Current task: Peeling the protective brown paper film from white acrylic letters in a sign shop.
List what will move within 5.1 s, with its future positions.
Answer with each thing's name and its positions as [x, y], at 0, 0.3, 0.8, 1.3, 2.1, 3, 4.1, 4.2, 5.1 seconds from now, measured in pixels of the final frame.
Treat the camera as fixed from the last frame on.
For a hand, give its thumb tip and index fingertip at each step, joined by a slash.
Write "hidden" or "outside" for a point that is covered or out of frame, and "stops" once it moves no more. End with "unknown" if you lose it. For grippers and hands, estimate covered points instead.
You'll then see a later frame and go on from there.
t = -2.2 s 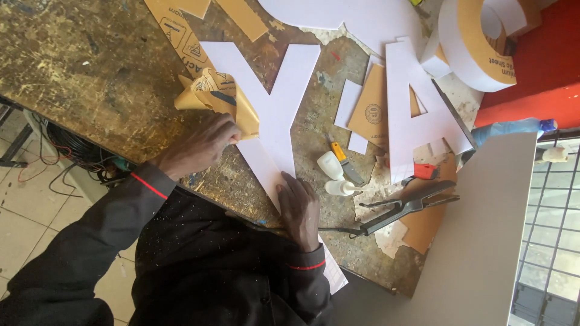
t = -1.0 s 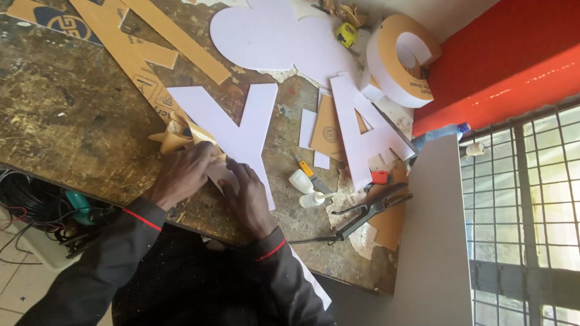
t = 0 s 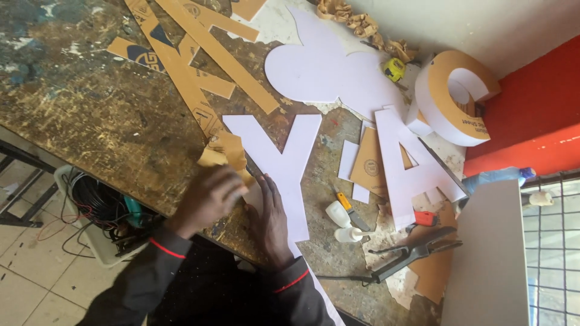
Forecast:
long white acrylic strip: [234, 165] [232, 161] [232, 162] [230, 162] [229, 159] [228, 156] [230, 160] [228, 159] [236, 195]
brown protective paper film: [225, 152] [225, 150] [224, 138] [229, 140] [221, 133] [221, 133] [220, 134] [218, 134] [225, 170]
left hand: [243, 188]/[244, 186] [242, 192]/[243, 186] [238, 170]/[234, 170] [228, 160]/[230, 159] [240, 167]/[239, 168] [239, 167]/[239, 167] [224, 166]/[235, 166] [221, 164]/[231, 163] [228, 183]/[234, 184]
right hand: [246, 206]/[260, 176] [247, 206]/[261, 177] [246, 205]/[248, 193] [246, 207]/[248, 197] [244, 204]/[247, 196] [244, 205]/[247, 197] [246, 207]/[246, 198] [246, 207]/[246, 197] [287, 247]/[262, 214]

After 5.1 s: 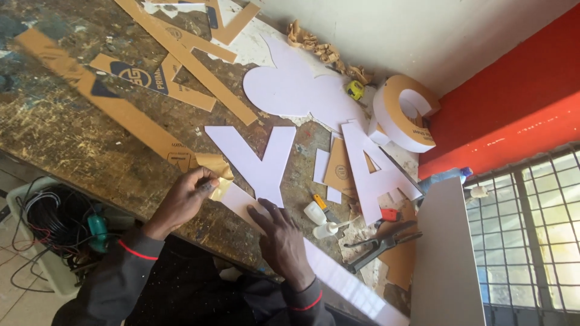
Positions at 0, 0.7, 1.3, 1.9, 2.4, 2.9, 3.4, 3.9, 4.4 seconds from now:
long white acrylic strip: [225, 192] [243, 208] [224, 173] [210, 192] [226, 203] [209, 203] [203, 203] [206, 208] [222, 200]
brown protective paper film: [214, 170] [230, 194] [225, 162] [221, 187] [236, 198] [179, 190] [151, 205] [145, 221] [154, 217]
left hand: [217, 182]/[221, 183] [225, 199]/[229, 202] [227, 169]/[233, 166] [219, 184]/[220, 178] [226, 191]/[232, 187] [157, 185]/[160, 181] [234, 201]/[223, 197] [219, 206]/[218, 201] [217, 195]/[215, 203]
right hand: [273, 238]/[249, 209] [304, 245]/[280, 224] [260, 185]/[251, 154] [249, 168]/[246, 163] [250, 169]/[249, 160] [252, 170]/[248, 161] [251, 169]/[247, 164] [238, 186]/[232, 181] [234, 203]/[228, 190]

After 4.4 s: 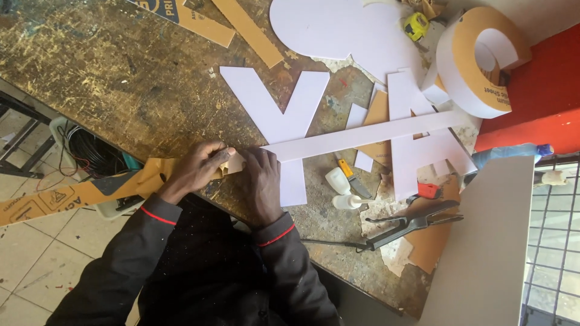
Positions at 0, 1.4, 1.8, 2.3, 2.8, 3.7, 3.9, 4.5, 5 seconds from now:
long white acrylic strip: [231, 161] [254, 159] [232, 162] [229, 160] [233, 167] [258, 159] [237, 163] [211, 172] [209, 188]
brown protective paper film: [159, 174] [213, 161] [198, 152] [143, 172] [63, 201] [123, 178] [118, 177] [130, 171] [50, 231]
left hand: [227, 155]/[226, 163] [208, 142]/[215, 136] [194, 134]/[194, 131] unknown
right hand: [244, 167]/[237, 151] [225, 172]/[222, 168] [231, 171]/[222, 160] [225, 170]/[218, 153] [229, 175]/[221, 159] [218, 170]/[219, 158] [216, 170]/[216, 160] [171, 201]/[171, 170] [97, 236]/[90, 227]

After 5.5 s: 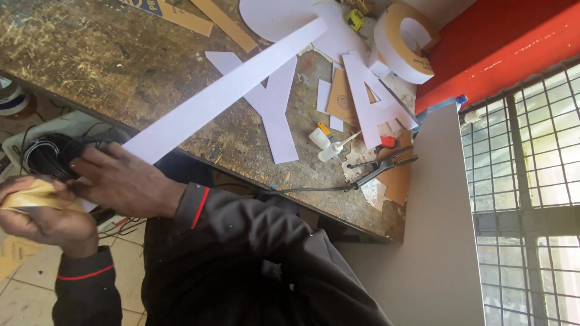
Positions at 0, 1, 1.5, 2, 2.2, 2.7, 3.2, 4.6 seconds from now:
long white acrylic strip: [168, 131] [261, 85] [314, 68] [311, 87] [313, 85] [322, 80] [321, 80] [332, 68]
brown protective paper film: [38, 197] [163, 133] [190, 101] [201, 105] [199, 102] [188, 94] [149, 59] [143, 77]
left hand: [42, 195]/[31, 186] [146, 142]/[156, 127] [228, 92]/[229, 76] [254, 91]/[264, 89] [255, 89]/[266, 90] [224, 88]/[230, 81] [226, 116]/[237, 100] [226, 126]/[234, 128]
right hand: [89, 195]/[79, 190] [190, 132]/[197, 143] [253, 115]/[240, 94] [263, 104]/[261, 92] [260, 111]/[260, 92] [258, 109]/[258, 96] [257, 110]/[258, 99] [245, 121]/[237, 115]

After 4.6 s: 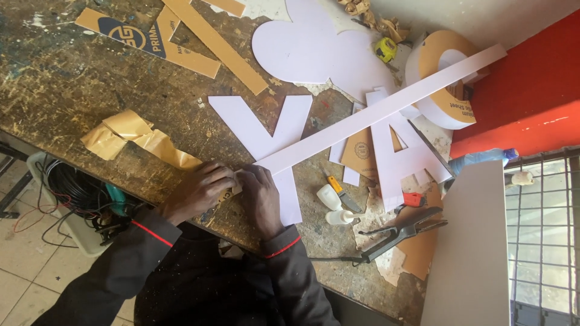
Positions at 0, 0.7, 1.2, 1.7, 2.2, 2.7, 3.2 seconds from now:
long white acrylic strip: [349, 126] [340, 132] [326, 134] [317, 143] [318, 144] [323, 141] [318, 144]
brown protective paper film: [136, 136] [130, 140] [122, 142] [104, 167] [119, 212] [156, 230] [144, 237]
left hand: [225, 183]/[233, 186] [195, 173]/[203, 176] [172, 177]/[182, 178] [107, 176]/[113, 172] [178, 230]/[151, 230] [163, 220]/[154, 227] [149, 228]/[145, 233]
right hand: [243, 183]/[235, 177] [240, 183]/[231, 180] [191, 203]/[189, 196] [192, 207]/[188, 200] [193, 208]/[188, 200] [192, 208]/[190, 200] [191, 211]/[170, 213]

